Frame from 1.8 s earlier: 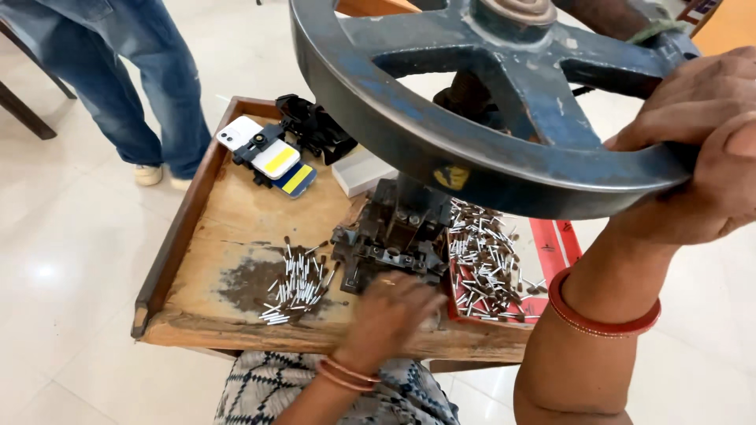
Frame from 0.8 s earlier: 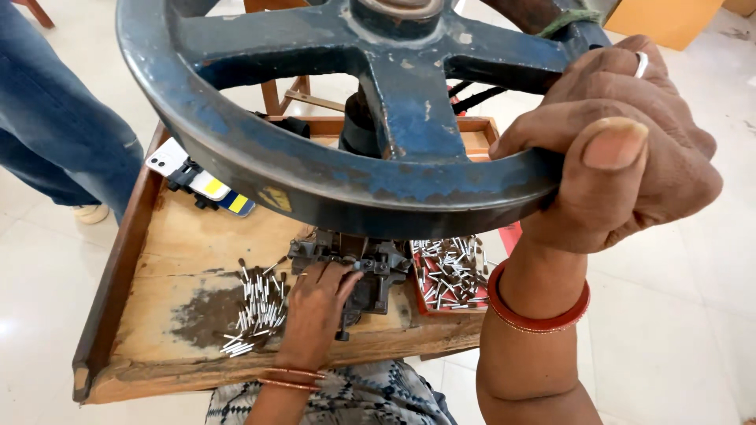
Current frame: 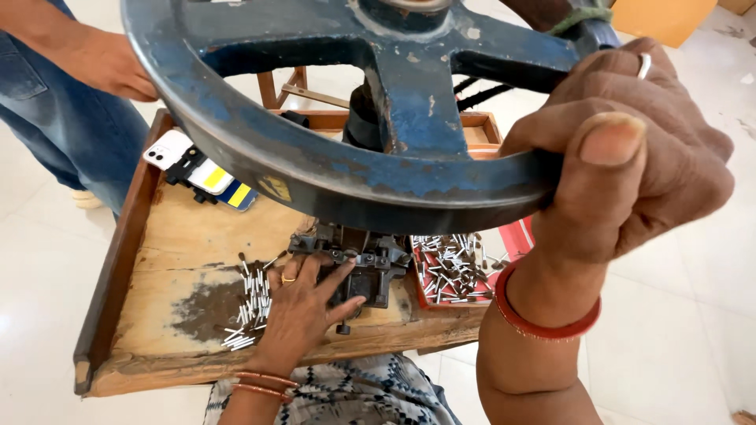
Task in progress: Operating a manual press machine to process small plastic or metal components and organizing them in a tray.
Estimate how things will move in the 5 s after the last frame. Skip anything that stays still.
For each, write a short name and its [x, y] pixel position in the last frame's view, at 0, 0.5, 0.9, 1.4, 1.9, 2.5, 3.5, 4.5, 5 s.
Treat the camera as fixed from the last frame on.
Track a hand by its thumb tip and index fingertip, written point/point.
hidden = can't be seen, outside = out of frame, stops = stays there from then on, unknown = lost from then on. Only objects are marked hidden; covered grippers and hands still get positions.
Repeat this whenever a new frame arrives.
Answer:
blue metal press flywheel: [402, 39] [383, 44] [418, 34] [398, 25] [404, 38] [404, 39] [390, 25] [401, 34] [396, 42]
small metal pin with dark tip: hidden hidden hidden [203, 301] [341, 270] [350, 256] hidden hidden hidden
small metal pin with dark tip: hidden hidden hidden hidden hidden hidden hidden [328, 270] [347, 259]
left hand: [360, 305]/[349, 264] [357, 285]/[358, 261] [363, 296]/[343, 314] [193, 306]/[196, 305] [340, 284]/[335, 278] [362, 302]/[345, 259] [349, 284]/[365, 262] [324, 286]/[319, 275] [360, 302]/[338, 258]
right hand: [632, 171]/[517, 151] [564, 174]/[491, 152] [617, 107]/[548, 134] [604, 116]/[516, 128] [622, 142]/[520, 131] [618, 153]/[513, 142] [579, 130]/[504, 146] [599, 124]/[519, 130] [623, 138]/[518, 137]

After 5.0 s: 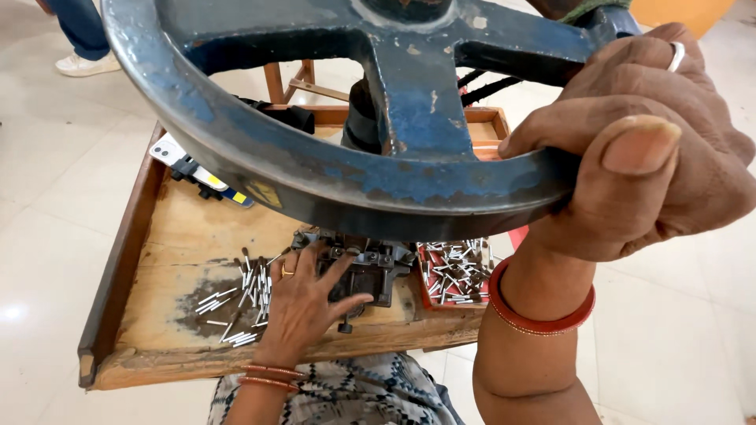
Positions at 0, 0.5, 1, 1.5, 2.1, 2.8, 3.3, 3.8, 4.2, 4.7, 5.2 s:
blue metal press flywheel: [404, 29] [372, 30] [423, 20] [415, 21] [404, 32] [386, 31] [382, 30] [412, 20] [413, 18] [393, 29] [361, 36]
small metal pin with dark tip: hidden hidden hidden [206, 289] [359, 260] [354, 259] hidden hidden hidden hidden hidden
small metal pin with dark tip: hidden hidden hidden hidden hidden hidden hidden hidden [216, 300] [345, 255] [350, 262]
left hand: [366, 297]/[345, 253] [357, 289]/[349, 253] [392, 284]/[414, 259] [199, 293]/[195, 294] [361, 265]/[346, 259] [359, 299]/[350, 261] [352, 279]/[362, 260] [213, 289]/[212, 288] [238, 282]/[234, 274] [361, 278]/[338, 254] [356, 293]/[347, 264]
right hand: [652, 135]/[533, 131] [199, 111]/[314, 197] [666, 86]/[589, 117] [588, 116]/[551, 134] [645, 138]/[530, 134] [553, 165]/[494, 189] [614, 123]/[516, 127] [534, 137]/[541, 123] [600, 99]/[555, 129] [641, 123]/[539, 135] [342, 163]/[384, 196]

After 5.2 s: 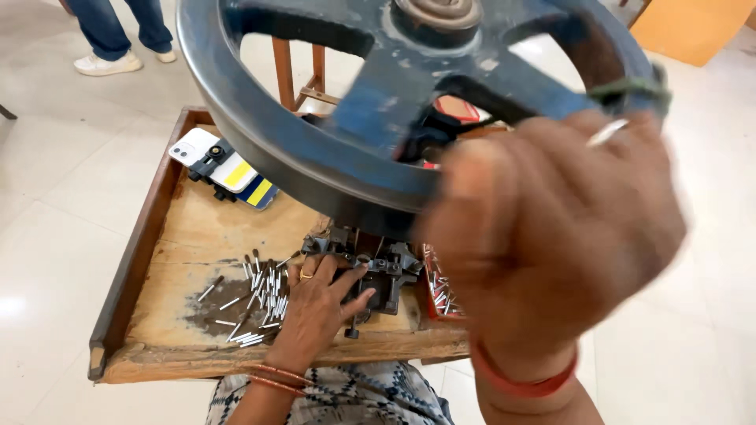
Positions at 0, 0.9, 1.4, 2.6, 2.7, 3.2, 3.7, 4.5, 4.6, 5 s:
blue metal press flywheel: [435, 45] [447, 42] [444, 46] [438, 51] [432, 54] [443, 43] [453, 38] [432, 44] [426, 45] [425, 50]
small metal pin with dark tip: hidden [212, 284] [339, 273] [364, 268] hidden hidden hidden hidden hidden hidden
small metal pin with dark tip: hidden hidden hidden hidden hidden hidden [229, 297] [360, 267] hidden hidden
left hand: [370, 295]/[361, 266] [212, 289]/[206, 290] [340, 287]/[338, 267] [367, 304]/[363, 270] [366, 301]/[361, 269] [394, 297]/[416, 271] [224, 304]/[222, 302] [364, 271]/[353, 265] [378, 290]/[352, 255] [374, 311]/[359, 263]
right hand: [415, 153]/[433, 190] [561, 170]/[572, 146] [660, 139]/[576, 140] [475, 187]/[451, 187] [362, 158]/[383, 176] [584, 137]/[574, 135] [527, 165]/[555, 147] [600, 133]/[548, 144] [600, 130]/[558, 143] [608, 132]/[538, 145]

